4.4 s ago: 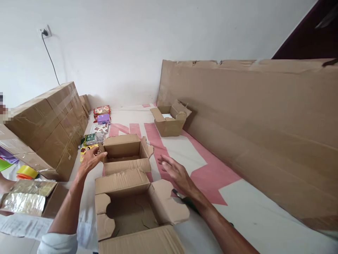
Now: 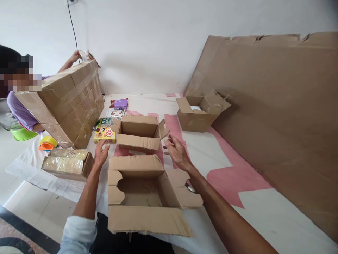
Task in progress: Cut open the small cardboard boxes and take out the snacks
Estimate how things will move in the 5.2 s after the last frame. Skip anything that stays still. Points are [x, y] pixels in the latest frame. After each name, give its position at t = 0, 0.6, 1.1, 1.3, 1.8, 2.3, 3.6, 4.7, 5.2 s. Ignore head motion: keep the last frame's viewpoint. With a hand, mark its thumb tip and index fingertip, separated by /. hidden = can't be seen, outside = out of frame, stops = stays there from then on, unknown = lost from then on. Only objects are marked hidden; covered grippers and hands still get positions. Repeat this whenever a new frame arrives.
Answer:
open cardboard box with blue sticker: [145, 192] [140, 195] [139, 197] [132, 192] [116, 183] [161, 187] [122, 202] [132, 208] [129, 210]
small white sticker piece: hidden hidden hidden hidden hidden hidden [131, 212] [146, 212] [150, 217]
left hand: [108, 144]/[107, 139] [120, 193]/[120, 173] [103, 177]/[106, 161] [107, 183]/[107, 174] [93, 177]/[93, 171] [131, 171]/[133, 164] [120, 193]/[115, 195] [127, 189]/[121, 198] [121, 190]/[118, 197]
right hand: [164, 139]/[163, 137] [170, 200]/[174, 177] [174, 207]/[175, 195] [165, 215]/[162, 193] [156, 215]/[166, 190] [172, 205]/[167, 198] [137, 176]/[133, 176] [148, 219]/[143, 219] [159, 216]/[159, 229]

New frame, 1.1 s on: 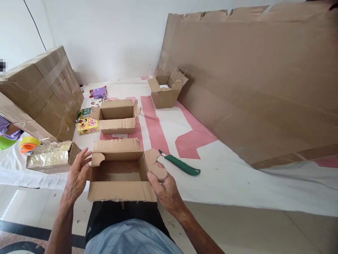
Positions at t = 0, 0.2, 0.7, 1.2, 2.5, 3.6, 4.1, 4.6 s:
open cardboard box with blue sticker: [120, 171] [114, 168] [101, 167] [136, 158] [104, 175] [110, 177] [109, 179] [107, 168]
small white sticker piece: hidden hidden hidden hidden [111, 181] [123, 177] [124, 179] [119, 165]
left hand: [88, 163]/[89, 148] [93, 167]/[92, 160] [80, 166]/[80, 161] [106, 149]/[111, 145] [100, 169]/[97, 172] [105, 164]/[102, 173] [101, 167]/[100, 174] [107, 168]/[107, 159]
right hand: [148, 171]/[150, 163] [139, 177]/[136, 162] [134, 181]/[140, 159] [149, 171]/[146, 167] [118, 155]/[116, 157] [124, 181]/[121, 183] [130, 177]/[131, 185] [123, 162]/[124, 169]

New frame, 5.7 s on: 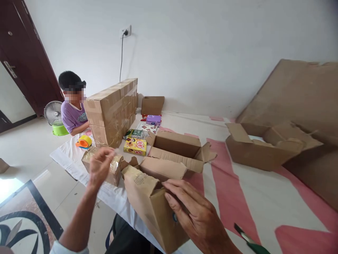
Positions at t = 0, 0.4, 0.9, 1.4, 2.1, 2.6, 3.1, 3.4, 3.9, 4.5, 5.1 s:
open cardboard box with blue sticker: [156, 201] [152, 197] [154, 196] [160, 195] [163, 190] [164, 190] [164, 190] [167, 192] stops
left hand: [114, 151]/[114, 155] [91, 131]/[90, 133] [94, 137]/[96, 137] [94, 136]/[94, 135] [153, 184]/[157, 176] [156, 184]/[160, 181] [160, 186]/[160, 184] [164, 189]/[163, 187] stops
right hand: [168, 193]/[159, 185] [166, 195]/[159, 187] [167, 194]/[159, 187] [166, 187]/[158, 181] [176, 202]/[173, 195] [176, 200]/[174, 201] [180, 201]/[174, 199] [183, 206]/[180, 203] [187, 208]/[182, 204] [183, 210]/[179, 212] [181, 209]/[178, 203]

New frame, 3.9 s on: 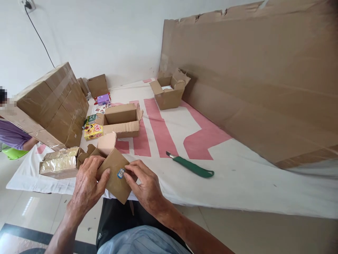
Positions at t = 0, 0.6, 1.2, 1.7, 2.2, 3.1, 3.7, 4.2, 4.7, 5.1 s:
open cardboard box with blue sticker: [110, 168] [110, 168] [110, 167] [109, 169] [109, 168] [111, 166] [119, 167] [126, 164] [129, 168] [134, 170]
left hand: [107, 168]/[107, 166] [107, 168]/[107, 166] [107, 169]/[107, 167] [107, 169]/[106, 167] [107, 167]/[106, 166] [110, 167]/[108, 166] [137, 185]/[130, 178] [149, 187]/[147, 193] [137, 197]/[147, 198] [113, 177]/[110, 168]
right hand: [126, 171]/[122, 170] [125, 174]/[122, 178] [124, 174]/[120, 171] [123, 173]/[119, 173] [123, 169]/[120, 175] [125, 168]/[124, 174] [135, 186]/[136, 155] [142, 199]/[156, 168] [142, 191]/[158, 159] [146, 190]/[157, 154]

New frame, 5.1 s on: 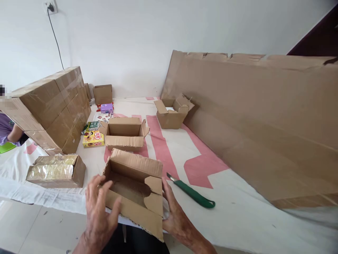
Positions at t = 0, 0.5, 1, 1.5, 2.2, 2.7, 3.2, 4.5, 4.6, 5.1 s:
open plain cardboard box: [125, 133] [125, 133] [122, 127] [129, 117] [127, 117] [126, 114] stops
open cardboard box with blue sticker: [135, 189] [144, 192] [148, 191] [146, 170] [144, 148] [132, 136] hidden [126, 136] stops
small tape-sealed cardboard box: [56, 171] [56, 171] [56, 171] [56, 171] [56, 171] [56, 171] [56, 171] [60, 175] [63, 176] [98, 184]
left hand: [115, 196]/[114, 186] [110, 145]/[107, 135] [108, 142]/[107, 139] [113, 130]/[111, 127] [118, 130]/[118, 127] [113, 130]/[114, 128] [117, 161]/[118, 150] [40, 173]/[36, 169] [43, 175]/[38, 170] [77, 197]/[78, 191]
right hand: [147, 214]/[162, 175] [165, 214]/[174, 178] [166, 218]/[181, 180] unknown

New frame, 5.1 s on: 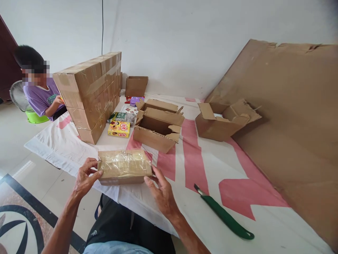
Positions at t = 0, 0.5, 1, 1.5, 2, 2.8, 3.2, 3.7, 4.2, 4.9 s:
small tape-sealed cardboard box: [125, 167] [136, 172] [139, 174] [139, 175] [140, 175] [140, 175] [140, 178] stops
green utility knife: [224, 214] [224, 214] [224, 214] [218, 208] [207, 201] [186, 186] [162, 179] [143, 176] [138, 172] [133, 168]
left hand: [103, 171]/[103, 167] [113, 171]/[112, 174] [113, 171]/[115, 168] [113, 168]/[116, 169] [116, 171]/[116, 172] [112, 176]/[116, 171] [111, 183]/[117, 175] stops
right hand: [146, 176]/[146, 161] [163, 176]/[160, 173] [177, 190]/[173, 186] [210, 204]/[213, 204] unknown

